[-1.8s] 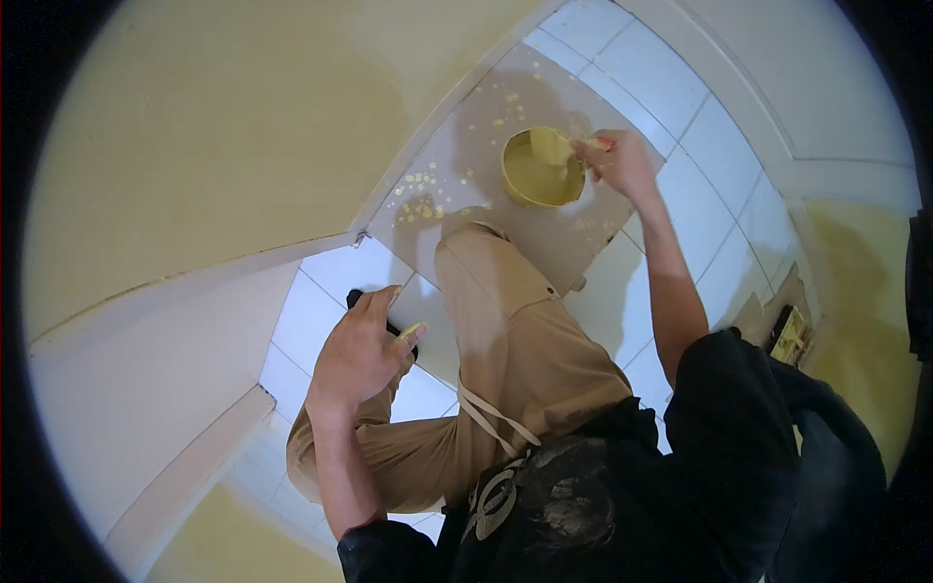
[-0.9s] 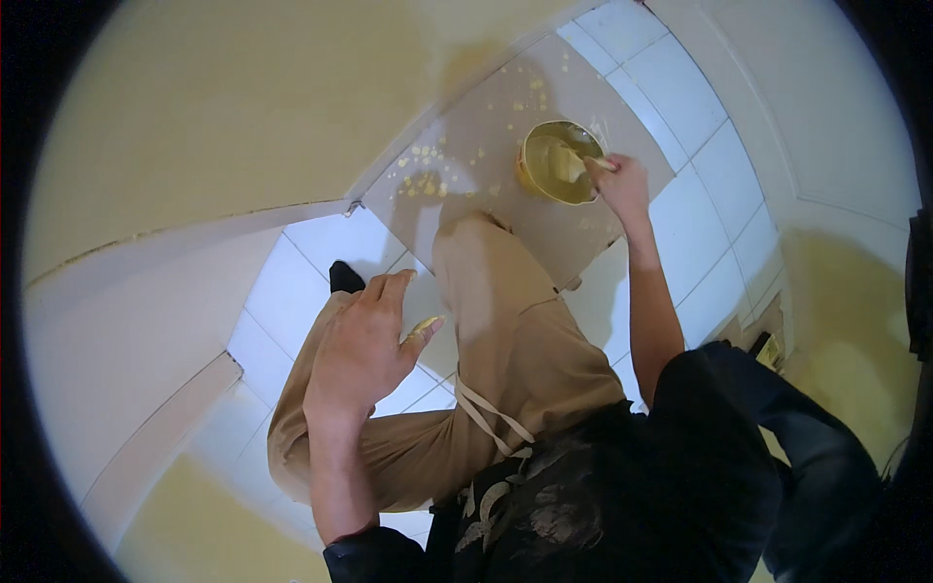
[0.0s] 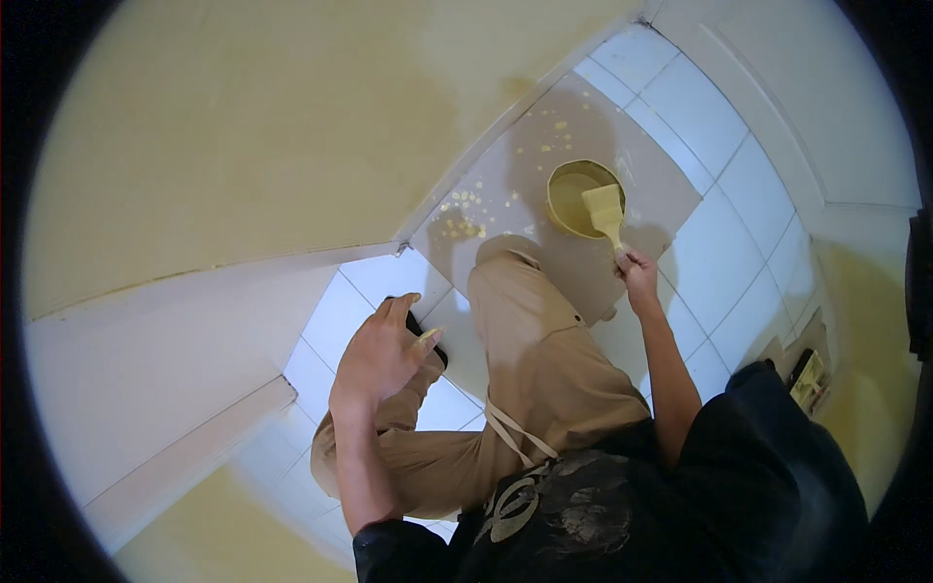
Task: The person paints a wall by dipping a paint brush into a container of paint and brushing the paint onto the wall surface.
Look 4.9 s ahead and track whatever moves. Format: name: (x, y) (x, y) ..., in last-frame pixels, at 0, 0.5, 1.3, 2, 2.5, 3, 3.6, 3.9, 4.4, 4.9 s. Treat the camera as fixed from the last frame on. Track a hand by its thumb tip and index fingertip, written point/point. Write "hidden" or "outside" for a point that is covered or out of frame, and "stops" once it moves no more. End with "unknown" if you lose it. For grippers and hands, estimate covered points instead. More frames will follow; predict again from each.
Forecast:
paint brush coated in yellow paint: (609, 223) (607, 219) (602, 216) (528, 126) (469, 83) (461, 74) (458, 83) (490, 125) outside (507, 132)
left hand: (437, 335)/(410, 297) (439, 341)/(415, 304) (440, 348)/(416, 311) (463, 347)/(439, 302) (454, 352)/(431, 307) (455, 345)/(429, 304) (470, 345)/(447, 303) (478, 333)/(454, 295) (489, 317)/(461, 289) (517, 306)/(492, 279)
right hand: (621, 247)/(613, 250) (617, 248)/(609, 252) (616, 241)/(610, 249) (538, 162)/(540, 146) (479, 108)/(490, 99) (475, 88)/(491, 78) (470, 108)/(481, 88) (501, 140)/(518, 132) (477, 18)/(494, 6) (521, 135)/(539, 129)

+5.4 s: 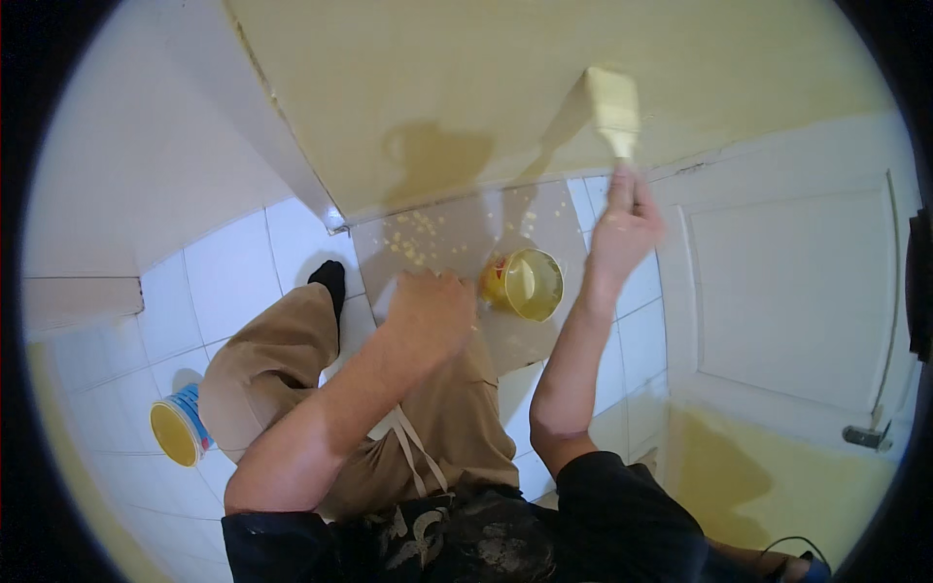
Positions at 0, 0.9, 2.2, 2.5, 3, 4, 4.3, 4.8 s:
paint brush coated in yellow paint: (620, 128) (560, 145) (542, 158) (492, 182) (480, 202) (518, 189) (570, 120) (524, 154)
left hand: (466, 329)/(450, 296) (468, 342)/(452, 296) (449, 352)/(444, 300) (437, 350)/(433, 296) (455, 352)/(445, 298) (450, 336)/(440, 283) (452, 317)/(436, 263) (461, 315)/(444, 261)
right hand: (617, 163)/(616, 161) (562, 172)/(571, 183) (544, 185)/(546, 184) (490, 201)/(492, 202) (475, 217)/(478, 222) (520, 204)/(525, 210) (574, 140)/(575, 154) (523, 174)/(528, 171)

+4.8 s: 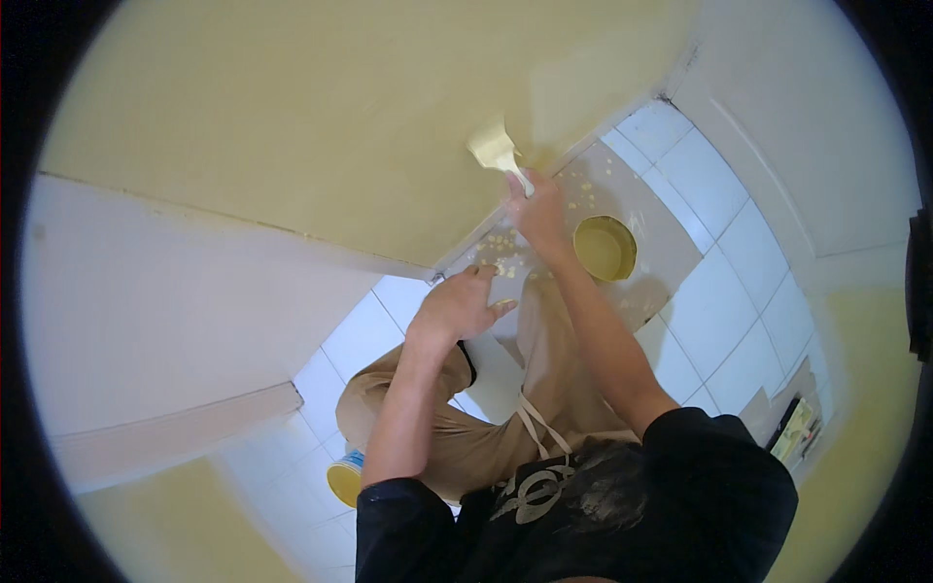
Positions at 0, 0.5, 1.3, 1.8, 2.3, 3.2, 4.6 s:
paint brush coated in yellow paint: (501, 156) (475, 111) (480, 144) (626, 207) (589, 239) (595, 252) (622, 273)
left hand: (512, 305)/(488, 270) (501, 301)/(478, 275) (502, 303)/(478, 273) (476, 307)/(454, 273) (475, 330)/(455, 290) (531, 276)/(516, 244) (560, 263)/(559, 235)
right hand: (507, 172)/(517, 165) (489, 123)/(515, 137) (489, 157)/(509, 160) (640, 219)/(645, 214) (595, 243)/(601, 240) (596, 255)/(600, 253) (641, 291)/(636, 285)

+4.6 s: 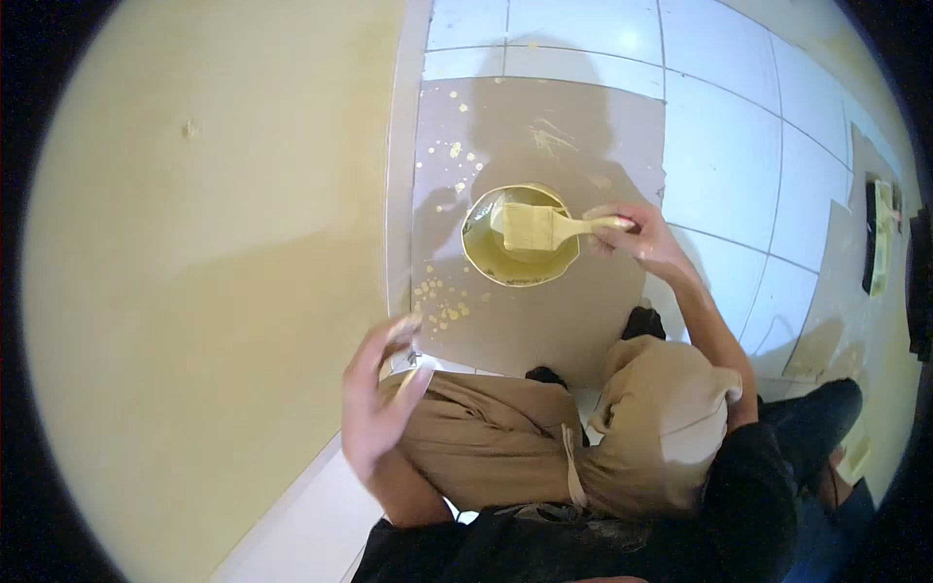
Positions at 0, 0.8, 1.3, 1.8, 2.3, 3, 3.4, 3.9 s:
paint brush coated in yellow paint: (555, 227) (578, 214) (517, 213) (255, 230) (298, 202) (194, 257) (270, 236) (289, 235)
left hand: (429, 368)/(404, 318) (441, 469)/(395, 424) (465, 452)/(422, 427) (426, 461)/(373, 441) (430, 461)/(380, 440) (423, 468)/(377, 445) (423, 476)/(375, 455) (418, 478)/(367, 455)
right hand: (598, 232)/(587, 224) (618, 237)/(609, 216) (559, 231)/(548, 208) (300, 250)/(286, 219) (337, 216)/(331, 191) (225, 247)/(218, 225) (312, 247)/(308, 231) (322, 234)/(317, 224)

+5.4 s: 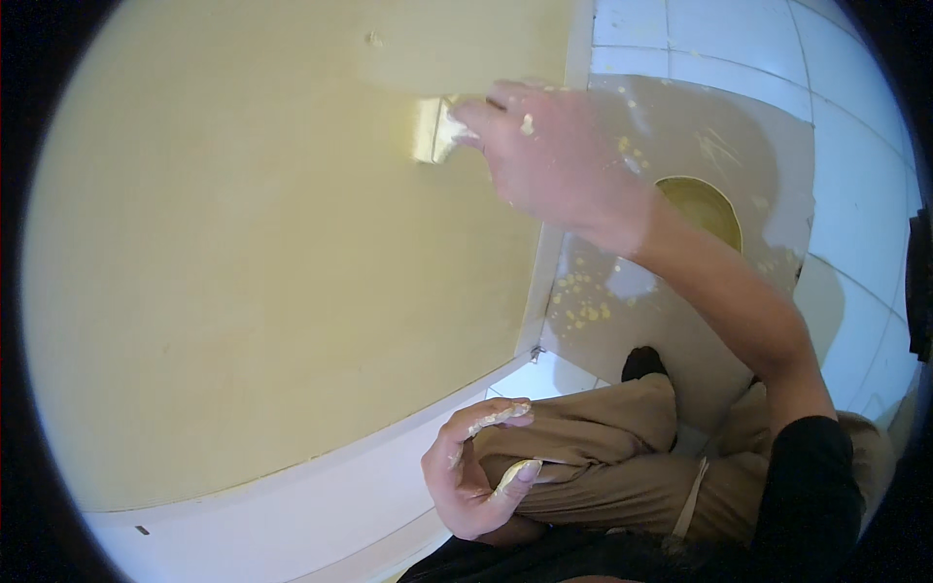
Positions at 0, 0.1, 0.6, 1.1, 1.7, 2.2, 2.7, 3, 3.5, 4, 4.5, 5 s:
paint brush coated in yellow paint: (445, 128) (437, 110) (542, 169) (526, 168) (541, 171) (544, 183) (505, 166) (555, 190) (497, 182) (311, 135) (345, 159) (446, 127)
left hand: (532, 465)/(498, 407) (528, 466)/(494, 407) (543, 455)/(509, 397) (530, 464)/(492, 404) (524, 470)/(486, 399) (528, 474)/(486, 406) (535, 459)/(494, 398) (539, 470)/(500, 400) (533, 466)/(495, 403) (541, 448)/(509, 400) (548, 446)/(517, 395) (537, 455)/(505, 405)
right hand: (495, 143)/(485, 121) (493, 141)/(488, 115) (575, 190)/(576, 185) (547, 183)/(549, 174) (569, 202)/(571, 186) (560, 201)/(561, 191) (537, 192)/(538, 175) (579, 211)/(579, 207) (517, 204)/(517, 190) (371, 140)/(367, 121) (367, 148)/(375, 120) (485, 137)/(491, 121)

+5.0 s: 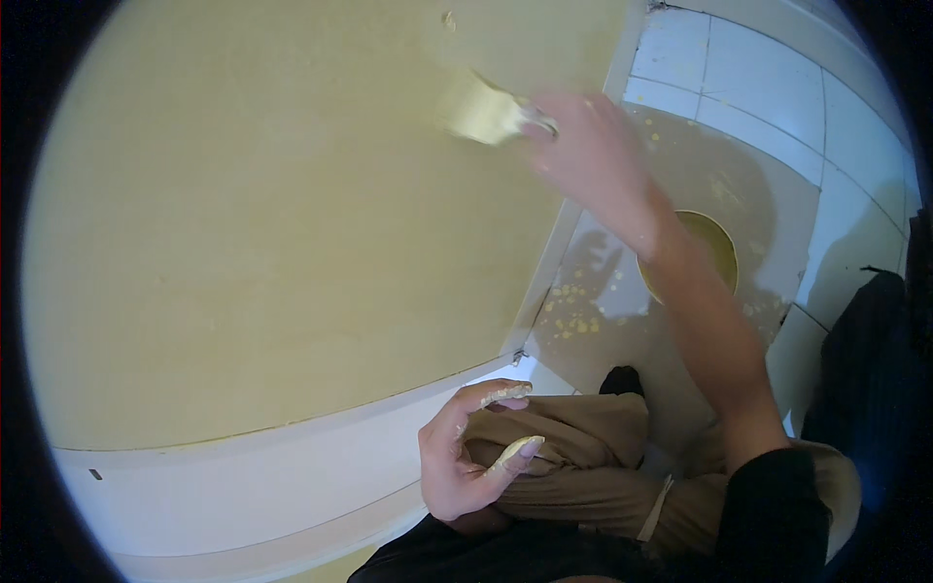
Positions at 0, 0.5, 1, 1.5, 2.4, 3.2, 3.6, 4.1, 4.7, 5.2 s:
paint brush coated in yellow paint: (499, 115) (492, 93) (576, 167) (530, 98) hidden hidden hidden (690, 261) (705, 247) (712, 251)
left hand: (533, 443)/(510, 389) (531, 451)/(509, 394) (551, 462)/(523, 404) (540, 460)/(520, 398) (533, 480)/(503, 412) (518, 466)/(494, 409) (537, 462)/(507, 398) (532, 453)/(506, 391) (527, 456)/(504, 387) (537, 454)/(512, 390)
right hand: (534, 133)/(541, 120) (523, 107)/(531, 89) (597, 168)/(598, 155) (571, 103)/(567, 76) (710, 263)/(710, 263) (688, 290)/(690, 290) (692, 284)/(694, 284) (713, 274)/(707, 264) (738, 244)/(724, 226) (747, 251)/(733, 230)

